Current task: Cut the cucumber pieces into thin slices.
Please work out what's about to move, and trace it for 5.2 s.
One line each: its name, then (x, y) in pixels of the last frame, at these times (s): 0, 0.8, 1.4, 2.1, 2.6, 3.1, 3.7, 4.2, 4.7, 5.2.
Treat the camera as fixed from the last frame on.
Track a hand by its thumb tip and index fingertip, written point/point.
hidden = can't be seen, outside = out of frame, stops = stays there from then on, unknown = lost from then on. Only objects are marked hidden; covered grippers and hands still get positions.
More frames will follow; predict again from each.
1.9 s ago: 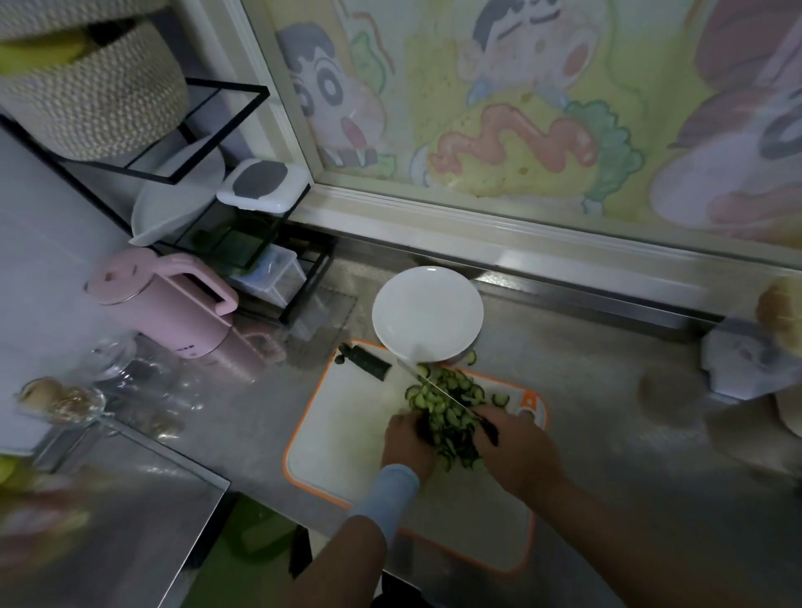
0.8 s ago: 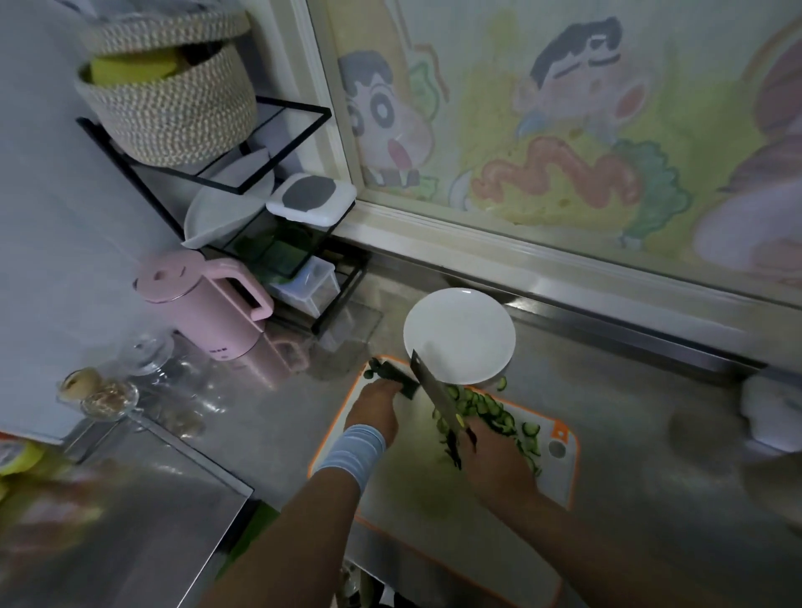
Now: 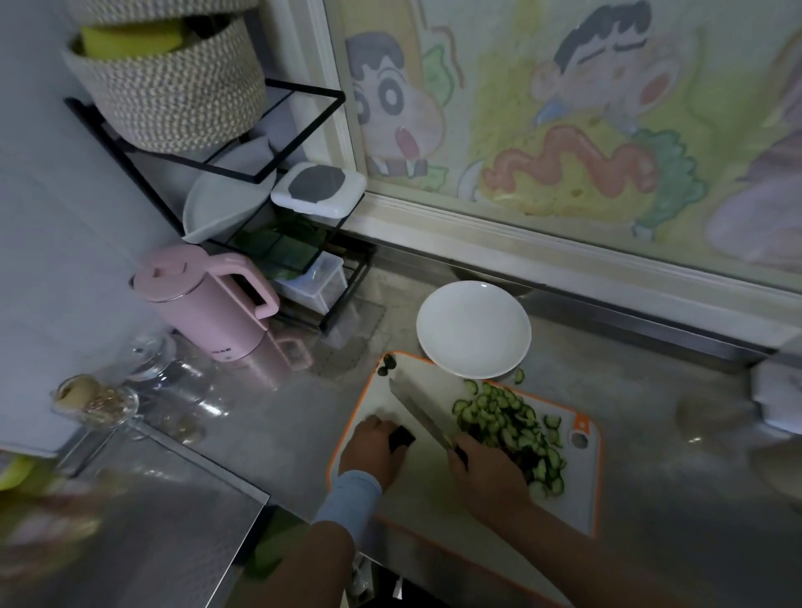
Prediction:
kitchen cleaver with black handle: (427, 419) (402, 451) (403, 453) (395, 445) (397, 444) (406, 457) (404, 456) stops
left hand: (405, 440)/(399, 426) (398, 467)/(405, 460) (394, 485)/(401, 467) (397, 462)/(401, 452) (399, 468)/(401, 466) (397, 470)/(398, 464) (396, 451)/(395, 445) (398, 455)/(398, 455) (398, 479)/(392, 477) (396, 478)/(397, 473)
right hand: (451, 446)/(450, 442) (427, 474)/(421, 445) (431, 484)/(426, 449) (428, 479)/(419, 460) (420, 480)/(417, 466) (433, 485)/(430, 458) (432, 489)/(426, 469) (420, 471)/(417, 454) (428, 486)/(424, 468) (425, 484)/(422, 472)

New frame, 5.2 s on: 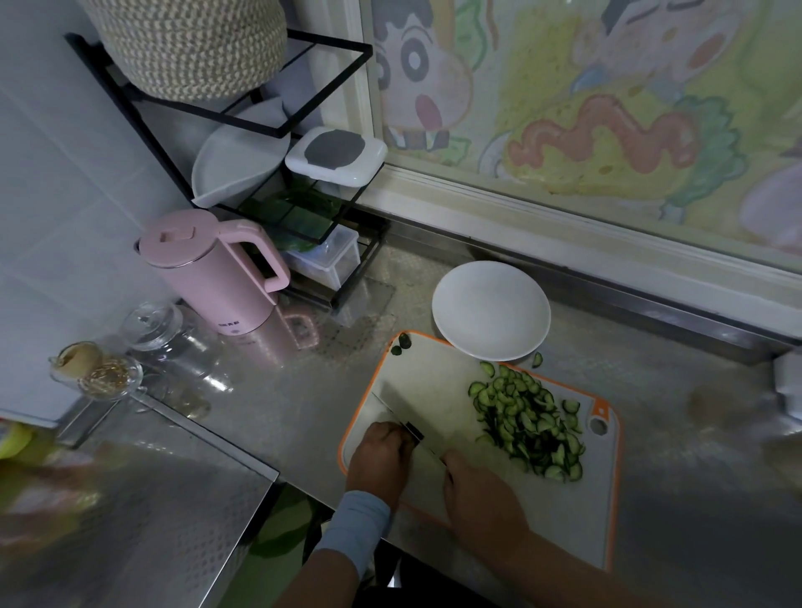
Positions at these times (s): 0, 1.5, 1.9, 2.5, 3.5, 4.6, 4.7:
left hand: (409, 459)/(410, 454) (406, 440)/(406, 442) (407, 454)/(406, 458) (404, 440)/(407, 440) (402, 450)/(402, 454) stops
right hand: (442, 467)/(439, 454) (435, 458)/(431, 438) (433, 462)/(431, 442) (436, 470)/(433, 456) (443, 479)/(442, 477) (433, 473)/(430, 455) (427, 464)/(427, 438)

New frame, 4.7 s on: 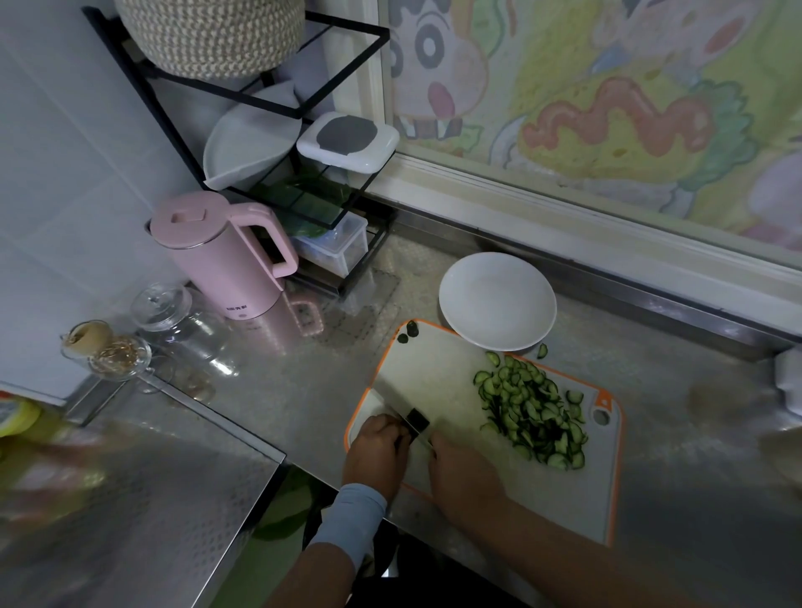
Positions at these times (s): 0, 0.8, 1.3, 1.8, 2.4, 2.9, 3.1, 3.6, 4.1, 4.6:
kitchen cleaver with black handle: (409, 426) (407, 428) (412, 432) (403, 426) (414, 438) (398, 424) (403, 430) (412, 443) (395, 431) (407, 441)
right hand: (433, 449)/(433, 424) (435, 454)/(433, 434) (438, 454)/(435, 441) (429, 447)/(425, 426) (444, 464)/(441, 459) (422, 443)/(418, 421) (428, 448)/(424, 429) (443, 465)/(441, 463) (422, 446)/(417, 424) (435, 466)/(432, 457)

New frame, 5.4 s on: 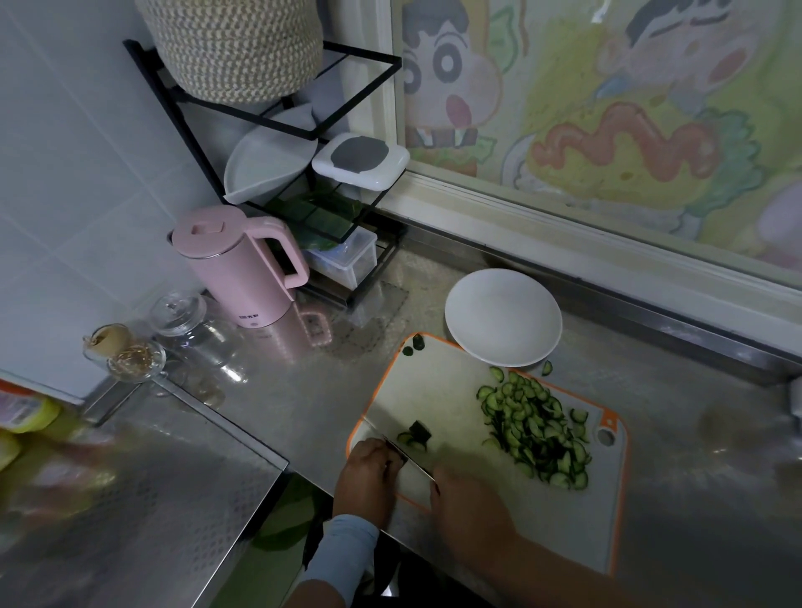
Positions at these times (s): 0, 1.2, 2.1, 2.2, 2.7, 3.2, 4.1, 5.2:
kitchen cleaver with black handle: (405, 455) (401, 457) (397, 458) (394, 454) (391, 452) (382, 450) stops
right hand: (431, 477)/(431, 465) (426, 476)/(423, 464) (427, 487)/(424, 463) (422, 477)/(417, 453) (417, 471)/(416, 461) (407, 465)/(403, 451) (410, 471)/(408, 454) (410, 468)/(409, 457)

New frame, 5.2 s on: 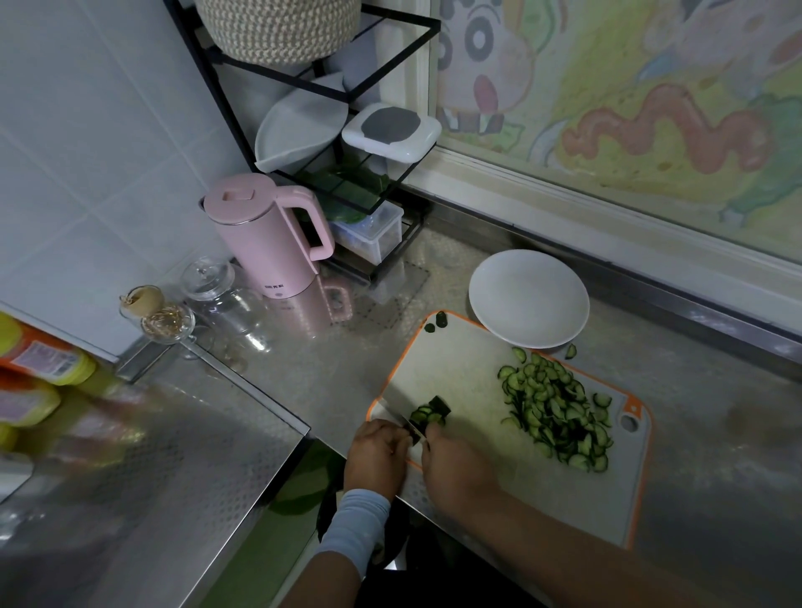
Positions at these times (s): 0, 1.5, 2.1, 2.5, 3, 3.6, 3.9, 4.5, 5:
kitchen cleaver with black handle: (403, 422) (412, 430) (396, 409) (462, 387) (475, 403) (541, 414) (541, 411) (533, 390) (619, 403)
dark green cucumber piece: (415, 426) (416, 426) (416, 423) (455, 409) hidden hidden hidden hidden hidden
left hand: (406, 443)/(409, 443) (405, 441)/(408, 443) (409, 445)/(406, 439) (436, 416)/(444, 406) (511, 422)/(519, 400) (499, 399)/(492, 379) (481, 377)/(474, 370) (493, 432)/(500, 413) (478, 421)/(481, 398)
right hand: (430, 440)/(428, 430) (443, 457)/(441, 458) (422, 435)/(427, 434) (484, 412)/(498, 424) (513, 426)/(524, 415) (568, 427)/(572, 421) (581, 420)/(591, 422) (577, 402)/(567, 416) (643, 449)/(644, 428)

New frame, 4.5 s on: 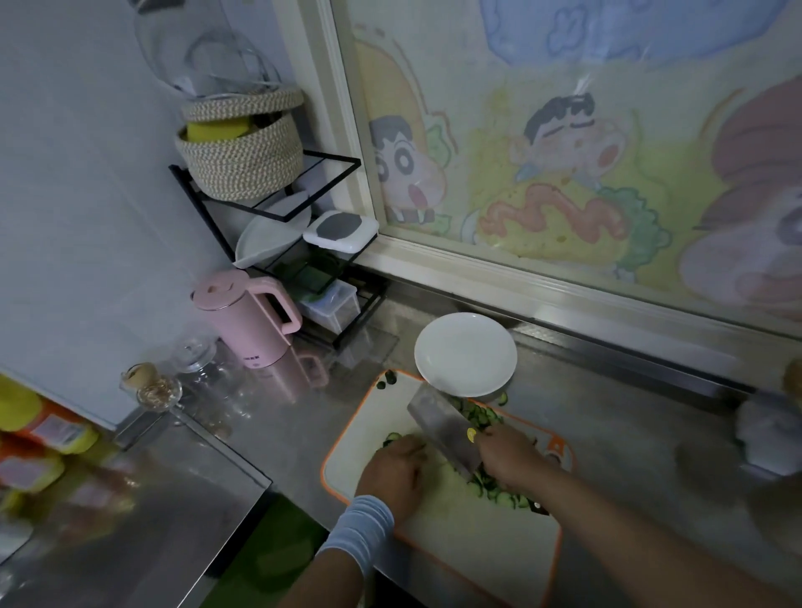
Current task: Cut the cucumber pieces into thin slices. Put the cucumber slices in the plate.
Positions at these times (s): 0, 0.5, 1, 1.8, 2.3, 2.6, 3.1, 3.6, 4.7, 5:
kitchen cleaver with black handle: (447, 430) (524, 437) (466, 449) (511, 451) (489, 458) (539, 460) (541, 465) (514, 478) (494, 359) (493, 335)
pile of cucumber slices: (486, 449) (486, 449) (454, 444) (461, 457) (456, 458) (462, 471) (463, 471) (467, 461) (474, 350) (477, 332)
left hand: (414, 470)/(427, 454) (415, 465)/(419, 444) (403, 462)/(408, 445) (421, 452)/(425, 440) (428, 442)/(434, 421) (488, 438)/(496, 404) (488, 438)/(491, 419) (489, 442)/(477, 406) (495, 364)/(485, 324) (488, 339)/(481, 312)
right hand: (481, 437)/(480, 452) (542, 477)/(548, 459) (482, 482)/(481, 482) (524, 494)/(528, 493) (500, 499)/(498, 500) (548, 499)/(551, 493) (559, 502)/(554, 513) (526, 506)/(524, 522) (502, 382)/(490, 392) (494, 347)/(493, 362)

